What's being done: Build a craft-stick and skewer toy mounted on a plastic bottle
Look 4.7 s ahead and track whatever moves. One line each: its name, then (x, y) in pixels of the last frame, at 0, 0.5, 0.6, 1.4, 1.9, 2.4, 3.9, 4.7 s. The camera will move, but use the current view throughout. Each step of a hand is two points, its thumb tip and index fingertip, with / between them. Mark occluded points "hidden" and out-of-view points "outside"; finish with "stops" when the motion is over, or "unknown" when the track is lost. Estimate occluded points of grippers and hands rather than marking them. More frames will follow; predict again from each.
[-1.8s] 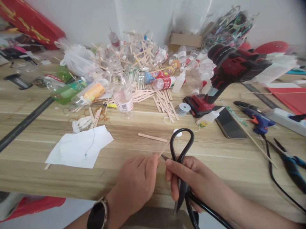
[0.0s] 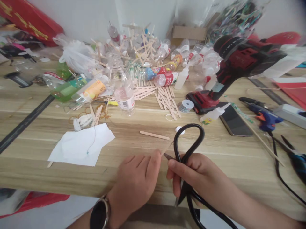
wooden craft stick: (164, 151) (151, 136) (153, 139) (162, 152) (161, 153) (165, 149) (169, 152) (165, 150)
black scissors: (185, 178) (191, 173) (199, 169) (181, 161) (182, 163) (189, 163) (190, 165) (190, 178)
left hand: (154, 162)/(160, 153) (147, 149)/(151, 145) (149, 146)/(151, 152) (161, 153)/(162, 169) (161, 155)/(162, 170) (161, 156)/(164, 170) (158, 168)/(164, 161) (152, 157)/(157, 149)
right hand: (164, 160)/(170, 188) (173, 161)/(176, 184) (178, 160)/(179, 181) (167, 155)/(173, 171) (169, 157)/(177, 174) (175, 159)/(181, 170) (177, 161)/(182, 177) (169, 159)/(175, 191)

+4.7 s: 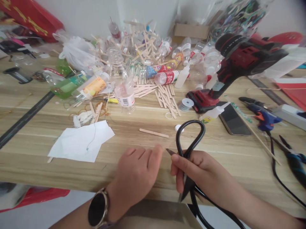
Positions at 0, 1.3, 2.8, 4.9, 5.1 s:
wooden craft stick: (164, 148) (161, 151) hidden (154, 125) (153, 125)
black scissors: (188, 175) (205, 161) (196, 146) stops
left hand: (151, 153)/(156, 146) (153, 154)/(154, 165) unknown
right hand: (168, 156)/(173, 187) (188, 156)/(200, 175) (168, 85)/(172, 82) (213, 110)/(204, 107) (180, 120)/(169, 130)

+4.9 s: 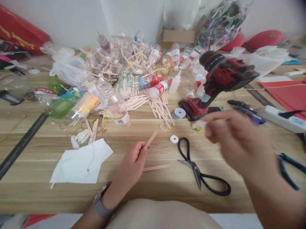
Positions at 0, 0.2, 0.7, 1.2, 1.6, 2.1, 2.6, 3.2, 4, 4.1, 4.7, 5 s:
wooden craft stick: (150, 141) (149, 142) (153, 143) (155, 146) (157, 147) (162, 150) (166, 153) (167, 156) (161, 149) (162, 150) (162, 149) (163, 154)
thin bamboo skewer: hidden (222, 172) (205, 183) (204, 185) (207, 190) (161, 162) (163, 162) (161, 162) (184, 178) (187, 180) (207, 193) (211, 198)
left hand: (146, 146)/(150, 149) (145, 147)/(149, 151) (148, 149)/(149, 158) (148, 152)/(149, 159) (151, 158)/(154, 157) (154, 166)/(159, 157) (157, 174)/(162, 162) (160, 177)/(165, 166) (148, 168)/(158, 156) (150, 169)/(158, 156) (151, 165)/(160, 168) (162, 161)/(169, 160)
right hand: (199, 132)/(192, 127) (171, 142)/(163, 149) (163, 154)/(155, 151) (161, 155)/(158, 156) (163, 156)/(164, 167) (164, 158)/(167, 173) (162, 158)/(169, 175) (159, 160)/(169, 177) (160, 158)/(161, 170) (160, 158)/(163, 173) (165, 162)/(163, 171) (165, 162)/(163, 173)

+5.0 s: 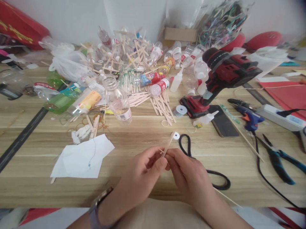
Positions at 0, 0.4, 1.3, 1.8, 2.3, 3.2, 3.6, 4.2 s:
wooden craft stick: (166, 148) (170, 157) (173, 160) (172, 161) (172, 162) (169, 159) (167, 159) (165, 157)
thin bamboo skewer: (215, 189) (212, 190) (168, 165) (209, 185) (209, 185) (210, 184) (213, 189) (210, 190)
left hand: (166, 155)/(172, 154) (170, 163)/(169, 165) (172, 165)/(168, 165) (167, 156)/(175, 163) (164, 155)/(175, 165) (160, 150)/(164, 153) (157, 150)/(156, 156) (159, 150)/(159, 158)
right hand: (169, 156)/(166, 167) (172, 163)/(172, 176) (171, 166)/(176, 183) (179, 168)/(170, 176) (177, 169)/(169, 176) (176, 165)/(171, 164) (174, 163)/(171, 162) (169, 160)/(168, 164)

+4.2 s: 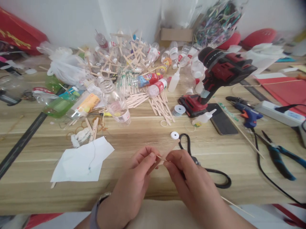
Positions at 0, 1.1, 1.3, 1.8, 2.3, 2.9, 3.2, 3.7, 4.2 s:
wooden craft stick: (164, 157) (166, 153) (167, 155) (164, 150) outside (159, 150) (160, 159) (158, 160) (153, 165)
thin bamboo skewer: (208, 189) (207, 205) (205, 207) (221, 190) (259, 105) (144, 157) (151, 163) (161, 162) (159, 165)
left hand: (157, 151)/(157, 159) (160, 156)/(158, 163) (161, 157)/(158, 164) (162, 151)/(160, 158) (145, 142)/(149, 154) (142, 164)/(146, 172) (149, 164)/(153, 169) (160, 163)/(167, 171) (158, 163)/(157, 180)
right hand: (168, 160)/(167, 165) (164, 154)/(161, 163) (164, 156)/(168, 170) (170, 158)/(163, 163) outside/(257, 80) (174, 144)/(162, 142) (162, 160)/(152, 161) (160, 174)/(152, 179) (159, 174)/(146, 176)

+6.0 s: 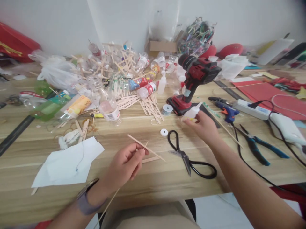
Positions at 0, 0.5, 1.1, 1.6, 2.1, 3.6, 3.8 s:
wooden craft stick: (146, 148) (154, 147) (151, 147) (153, 150) (153, 150) (155, 151) (156, 152)
thin bamboo skewer: (117, 192) (123, 186) (128, 180) (125, 181) stops
glue bottle with yellow-green label: (191, 113) (193, 108) (183, 125) (177, 132) (176, 134) (171, 128) (171, 127)
left hand: (146, 147)/(146, 155) (154, 150)/(154, 156) (155, 149)/(155, 158) (155, 150)/(156, 158) (155, 151)/(156, 159) (152, 149)/(157, 159) (152, 148)/(157, 159)
right hand: (182, 119)/(187, 116) (202, 110)/(194, 108) (192, 129)/(180, 120) (178, 143)/(174, 127) (175, 147)/(170, 131) (174, 127)/(167, 126) (176, 128)/(167, 125)

